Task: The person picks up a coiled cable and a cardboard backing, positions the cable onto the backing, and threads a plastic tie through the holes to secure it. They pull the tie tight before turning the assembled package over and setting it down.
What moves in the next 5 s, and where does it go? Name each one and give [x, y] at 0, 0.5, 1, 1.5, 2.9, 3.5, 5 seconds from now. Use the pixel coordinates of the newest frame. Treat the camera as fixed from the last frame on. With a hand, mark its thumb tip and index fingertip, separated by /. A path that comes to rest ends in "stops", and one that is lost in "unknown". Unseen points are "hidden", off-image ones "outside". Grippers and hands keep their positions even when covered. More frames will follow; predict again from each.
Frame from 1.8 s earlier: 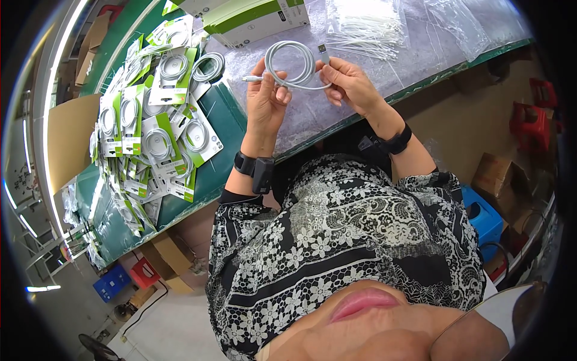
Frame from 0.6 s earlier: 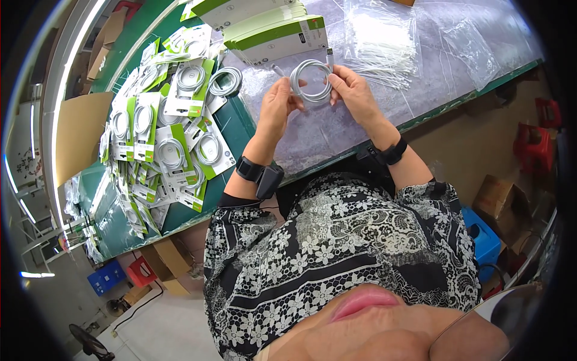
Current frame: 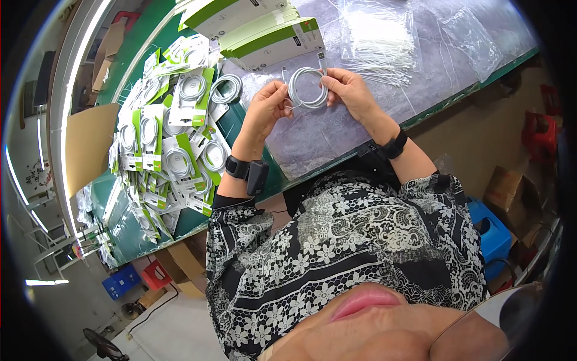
coiled white USB cable: [307, 88] [307, 72] [286, 56] [287, 68] [303, 86] [284, 97] [266, 70]
green and white cardboard backing card: [275, 46] [276, 45] [286, 48] [294, 57] [310, 85] [294, 97] [291, 62]
left hand: [283, 84]/[287, 91] [250, 42]/[241, 36] [248, 52]/[248, 50] [295, 79]/[289, 69] [303, 99]/[307, 89] [285, 111]/[289, 104] [265, 85]/[274, 86]
right hand: [325, 78]/[317, 74] [327, 72]/[317, 70] [309, 60]/[303, 61] [308, 75]/[302, 69] [322, 101]/[317, 93] [364, 65]/[365, 61] [324, 91]/[325, 88]

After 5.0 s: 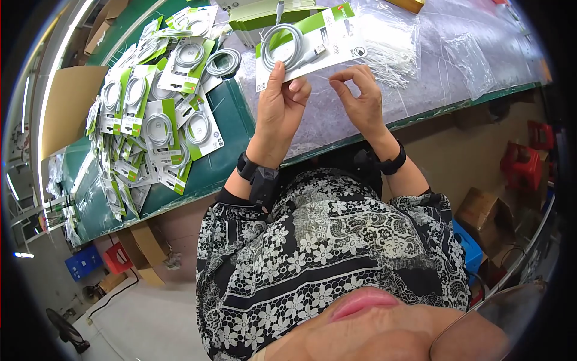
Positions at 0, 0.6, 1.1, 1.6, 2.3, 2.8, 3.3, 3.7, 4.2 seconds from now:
coiled white USB cable: [282, 47] [290, 49] [289, 48] [287, 49] [279, 45] [273, 42] [297, 61] [285, 56] [301, 52]
green and white cardboard backing card: [309, 45] [316, 48] [317, 44] [309, 45] [278, 41] [284, 41] [332, 67] [317, 59] [318, 57]
white plastic zip tie: [319, 78] [318, 77] [323, 78] [319, 80] [302, 81] [300, 80] [299, 99] hidden hidden
left hand: [278, 62]/[287, 65] [280, 65]/[292, 61] [276, 65]/[291, 61] [272, 69]/[286, 64] [267, 69]/[277, 68] [268, 70]/[281, 65] [287, 81]/[310, 76] [285, 73]/[299, 70] [303, 76]/[309, 67]
right hand: [335, 83]/[337, 80] [332, 81]/[333, 77] [339, 85]/[341, 81] [335, 86]/[336, 83] [329, 88]/[331, 86] [327, 88]/[330, 84] [332, 88]/[337, 71] [355, 73]/[365, 56] [333, 83]/[334, 70]

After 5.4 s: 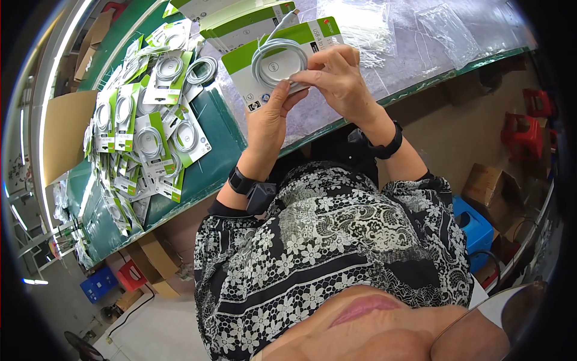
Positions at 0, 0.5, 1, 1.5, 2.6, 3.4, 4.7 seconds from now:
coiled white USB cable: [279, 62] [281, 65] [282, 66] [284, 65] [282, 64] [330, 78] [350, 127]
green and white cardboard backing card: [284, 61] [285, 64] [290, 67] [297, 61] [293, 60] [308, 85] [328, 102]
white plastic zip tie: hidden hidden hidden hidden [305, 97] [303, 71] hidden
left hand: [285, 83]/[282, 67] [285, 84]/[286, 73] [283, 82]/[291, 75] [281, 78]/[296, 76] [286, 77]/[296, 72] [304, 94]/[297, 81] [309, 106]/[296, 89]
right hand: [316, 79]/[302, 72] [311, 84]/[306, 74] [309, 90]/[299, 84] [300, 97]/[295, 91] [316, 84]/[318, 84] [323, 88]/[323, 82] [329, 99]/[302, 82]

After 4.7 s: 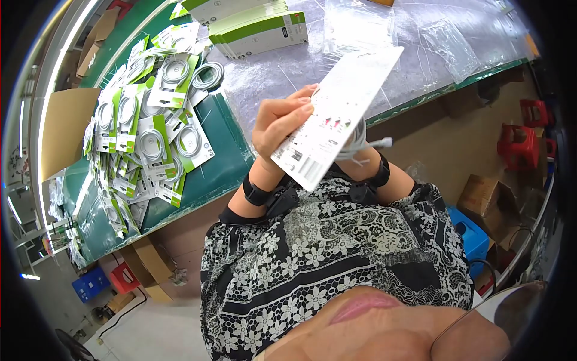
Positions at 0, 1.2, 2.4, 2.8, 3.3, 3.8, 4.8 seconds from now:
coiled white USB cable: [357, 140] hidden [291, 81] [292, 81] [298, 86] [299, 81] [286, 81]
green and white cardboard backing card: [337, 116] [351, 136] [300, 73] [302, 74] [308, 79] [305, 73] [308, 77]
white plastic zip tie: hidden hidden [319, 108] hidden hidden hidden [314, 127]
left hand: [318, 118]/[309, 102] [324, 135]/[326, 124] [290, 90]/[295, 82] [291, 90]/[295, 83] [298, 96]/[300, 87] [300, 92]/[297, 80] [295, 90]/[298, 82]
right hand: [338, 112]/[314, 95] [328, 101]/[295, 111] [326, 97]/[333, 94] [330, 104]/[335, 100] [321, 103]/[321, 93] [325, 98]/[326, 88] [324, 112]/[313, 109]

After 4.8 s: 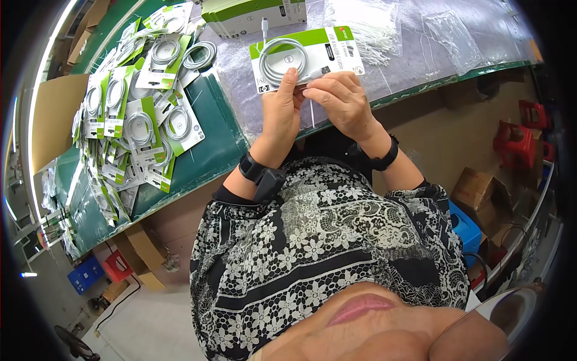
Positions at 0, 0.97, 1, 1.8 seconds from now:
coiled white USB cable: [283, 61] [298, 60] [299, 60] [335, 76]
green and white cardboard backing card: [307, 58] [307, 56] [308, 56] [318, 74]
white plastic zip tie: [312, 110] [325, 111] [325, 112] [348, 103]
left hand: [293, 70]/[295, 62] [303, 77]/[300, 68] [303, 78]/[300, 68] [315, 91]/[307, 75]
right hand: [323, 94]/[312, 91] [327, 90]/[321, 89] [326, 91]/[321, 90] [333, 93]/[330, 87]

